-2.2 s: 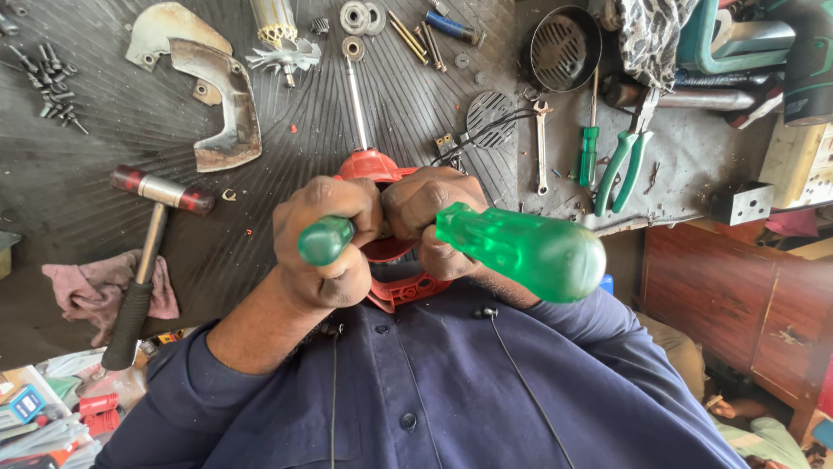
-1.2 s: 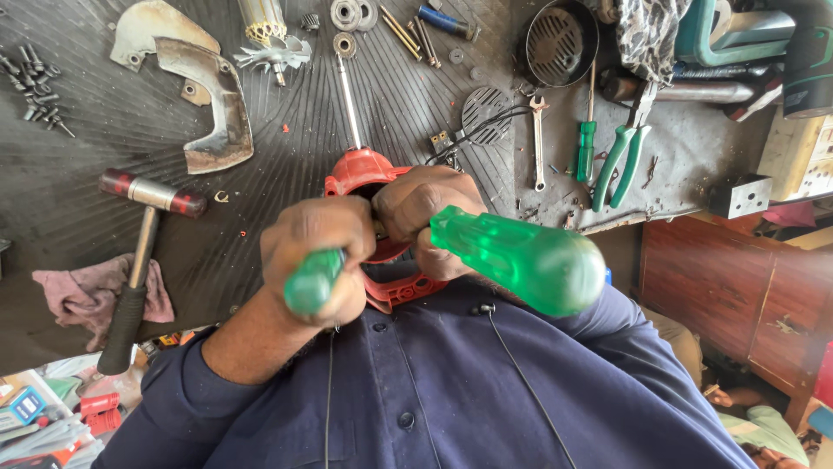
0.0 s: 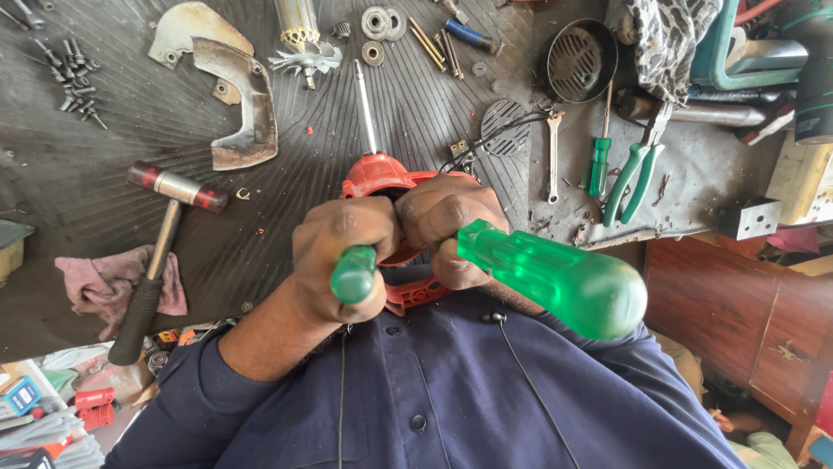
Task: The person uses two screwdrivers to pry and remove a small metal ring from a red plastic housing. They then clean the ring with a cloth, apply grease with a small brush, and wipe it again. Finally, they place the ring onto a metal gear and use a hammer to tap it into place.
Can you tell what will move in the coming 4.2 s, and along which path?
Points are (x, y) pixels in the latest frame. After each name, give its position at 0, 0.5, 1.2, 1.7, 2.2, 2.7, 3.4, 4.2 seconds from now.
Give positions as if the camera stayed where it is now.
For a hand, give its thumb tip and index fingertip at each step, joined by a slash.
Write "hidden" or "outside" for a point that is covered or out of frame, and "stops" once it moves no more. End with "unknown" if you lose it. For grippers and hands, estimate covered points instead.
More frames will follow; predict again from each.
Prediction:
large green-handled screwdriver: (513, 259) (509, 259) (499, 268) (506, 265) (499, 275) (510, 261) (508, 251) (647, 233)
green screwdriver with yellow shaft: (354, 271) (354, 264) (342, 261) (325, 278) (344, 263) (360, 230) (366, 224) (181, 323)
left hand: (377, 261)/(381, 236) (376, 270)/(382, 235) (360, 283)/(375, 235) (355, 261)/(368, 242) (369, 280)/(379, 236) (379, 233)/(387, 212) (376, 239)/(390, 211) (167, 358)/(193, 301)
right hand: (452, 251)/(435, 243) (448, 251)/(432, 243) (441, 252)/(426, 247) (445, 251)/(431, 248) (434, 249)/(427, 252) (450, 245)/(428, 240) (450, 243)/(427, 234) (776, 198)/(719, 197)

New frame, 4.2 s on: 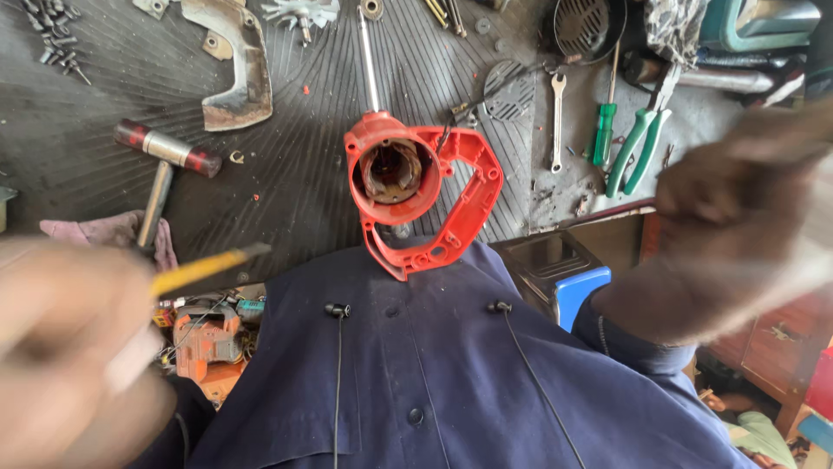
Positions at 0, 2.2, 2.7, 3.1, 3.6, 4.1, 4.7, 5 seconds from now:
large green-handled screwdriver: (651, 203) hidden (418, 36) (456, 37) (506, 40) (685, 243) (487, 252) (516, 297)
green screwdriver with yellow shaft: (163, 283) (250, 324) (217, 265) (221, 255) (229, 270) (227, 278) (218, 267) (216, 265)
red plastic motor housing: (419, 190) (427, 208) (416, 179) (410, 164) (403, 146) stops
long metal driver with black wrapped handle: (372, 96) (269, 281) (257, 235) (261, 229) (273, 230) (267, 235) (262, 230) (263, 228)
left hand: (148, 318)/(176, 261) (276, 306)/(233, 295) (230, 261)/(205, 235) (231, 265)/(212, 227) (241, 277)/(226, 233) (241, 291)/(231, 241) (238, 284)/(224, 231) (232, 282)/(225, 230)
right hand: (787, 162)/(727, 164) (438, 71)/(449, 66) (421, 51)/(417, 18) unknown

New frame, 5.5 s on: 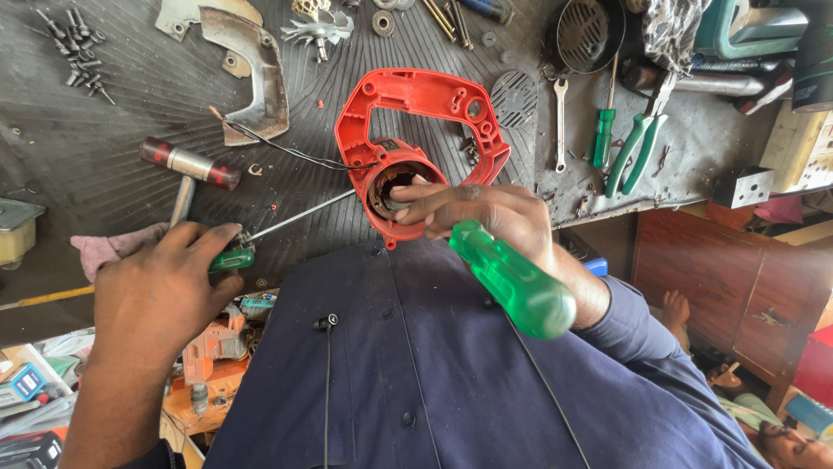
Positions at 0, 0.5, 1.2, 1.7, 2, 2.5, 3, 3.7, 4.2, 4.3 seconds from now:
large green-handled screwdriver: (487, 255) (498, 262) (503, 266) (653, 221) (538, 82) (446, 78) (399, 81) (660, 128) (656, 261) (621, 261)
green screwdriver with yellow shaft: (224, 262) (218, 255) (222, 253) (262, 247) (328, 217) (378, 236) (378, 221) (82, 314) (362, 315) (378, 297)
red plastic motor housing: (414, 154) (414, 154) (414, 154) (414, 154) (414, 154) (376, 174) (381, 186) (381, 144) stops
long metal driver with black wrapped handle: (271, 229) (263, 228) (276, 236) (313, 223) (439, 139) (386, 139) (396, 132) (395, 110) stops
left hand: (235, 277)/(229, 228) (227, 270)/(222, 223) (237, 268)/(241, 237) (292, 254)/(275, 220) (351, 225)/(326, 195) (378, 250)/(368, 221) (387, 242)/(379, 205) (234, 335)/(221, 299) (400, 296)/(385, 271) (408, 282)/(398, 257)
right hand: (451, 246)/(437, 227) (456, 249)/(439, 227) (470, 251)/(442, 233) (808, 226)/(771, 229) (493, 132)/(515, 95) (431, 99)/(452, 91) (413, 101)/(422, 58) (821, 107)/(788, 62) (558, 251)/(567, 220) (528, 244)/(541, 223)

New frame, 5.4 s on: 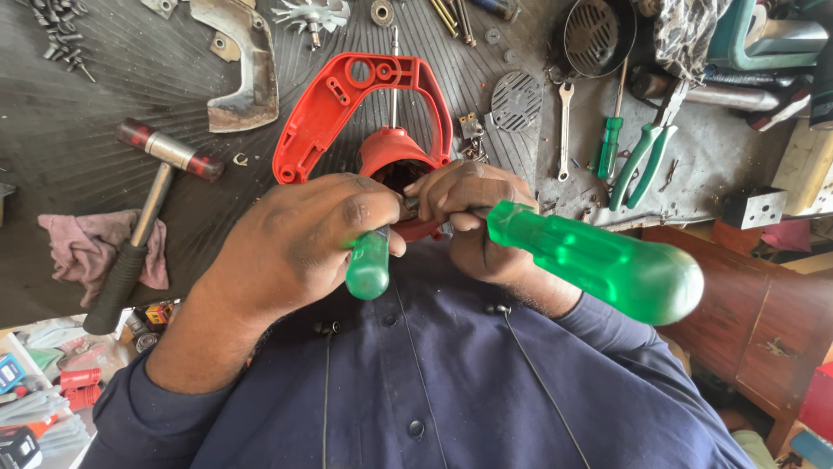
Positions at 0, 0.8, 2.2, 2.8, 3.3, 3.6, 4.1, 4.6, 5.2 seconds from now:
large green-handled screwdriver: (540, 234) (586, 209) (522, 217) (559, 218) (552, 254) (567, 253) (573, 253) stops
green screwdriver with yellow shaft: (370, 258) (378, 242) (389, 196) (377, 210) (379, 219) (404, 219) (400, 216) (401, 215) (383, 213)
left hand: (400, 244)/(388, 211) (412, 233)/(386, 199) (413, 226)/(398, 186) (410, 206)/(397, 188) (406, 209)/(399, 192) (414, 222)/(412, 198) (407, 225)/(410, 198) (403, 224)/(412, 195) (408, 216)/(404, 191)
right hand: (460, 223)/(450, 198) (497, 213)/(474, 194) (459, 218)/(441, 200) (487, 225)/(465, 201) (488, 242)/(467, 218) (492, 244)/(476, 218) (490, 245)/(480, 218) (484, 244)/(480, 217) (506, 252)/(483, 231)

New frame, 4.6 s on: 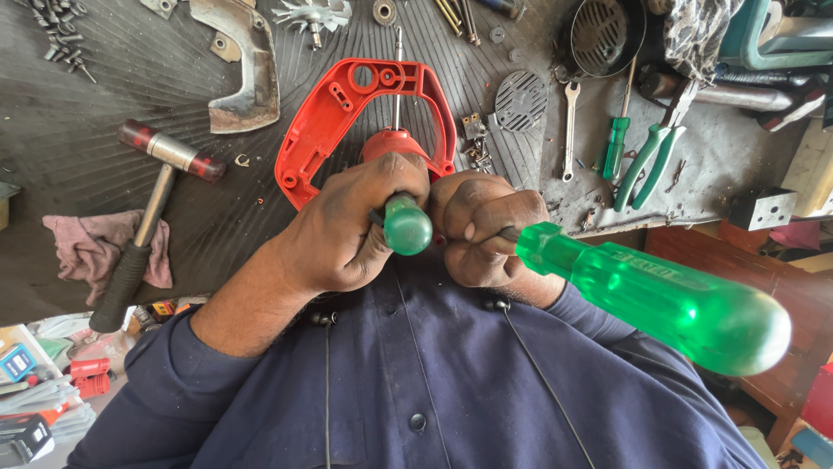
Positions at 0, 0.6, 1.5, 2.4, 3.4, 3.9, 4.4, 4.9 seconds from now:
large green-handled screwdriver: (579, 263) (579, 260) (581, 256) (589, 253) (543, 271) (591, 225) (654, 185) (466, 69)
green screwdriver with yellow shaft: (405, 223) (388, 220) (413, 231) (404, 237) (402, 245) (354, 237) (162, 403) (356, 246)
left hand: (407, 233)/(416, 201) (412, 225)/(408, 198) (419, 233)/(415, 209) (423, 237)/(408, 208) (414, 226)/(394, 206) (395, 220)/(389, 211) outside/(152, 440) (387, 236)/(349, 212)
right hand: (488, 253)/(484, 224) (509, 260)/(487, 237) (504, 253)/(482, 220) (519, 253)/(486, 222) (476, 251)/(460, 242) (526, 231)/(481, 219) (746, 138)/(732, 129) (441, 84)/(432, 64)

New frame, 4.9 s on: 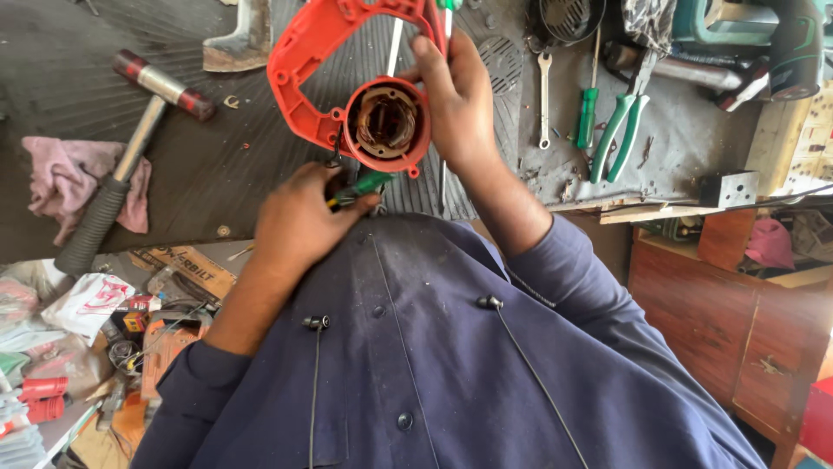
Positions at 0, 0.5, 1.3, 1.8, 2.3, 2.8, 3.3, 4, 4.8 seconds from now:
large green-handled screwdriver: (448, 33) (505, 120) (478, 213) (467, 203) (479, 138) (477, 91) outside (782, 46) (782, 46)
green screwdriver with yellow shaft: (341, 199) (250, 225) (210, 184) (288, 199) (158, 109) (120, 141) (114, 126) stops
red plastic motor housing: (364, 89) (418, 116) (412, 169) (393, 174) (386, 134) (373, 122) (372, 121) (372, 121) (384, 124)
long metal driver with black wrapped handle: (392, 63) (312, 199) (263, 146) (249, 154) stops
left hand: (372, 202)/(336, 180) (260, 264)/(241, 210) (244, 189)/(209, 167) (324, 205)/(316, 167) (192, 65)/(193, 78) (132, 147)/(112, 129) (297, 191)/(281, 172) (349, 210)/(291, 149) (245, 179)/(238, 168)
right hand: (424, 42)/(417, 32) (491, 124)/(475, 123) (477, 187)/(472, 168) (456, 168)/(453, 151) (433, 122)/(444, 123) (449, 93)/(441, 80) (725, 70)/outside (536, 110)/(565, 78) (350, 202)/(411, 132)

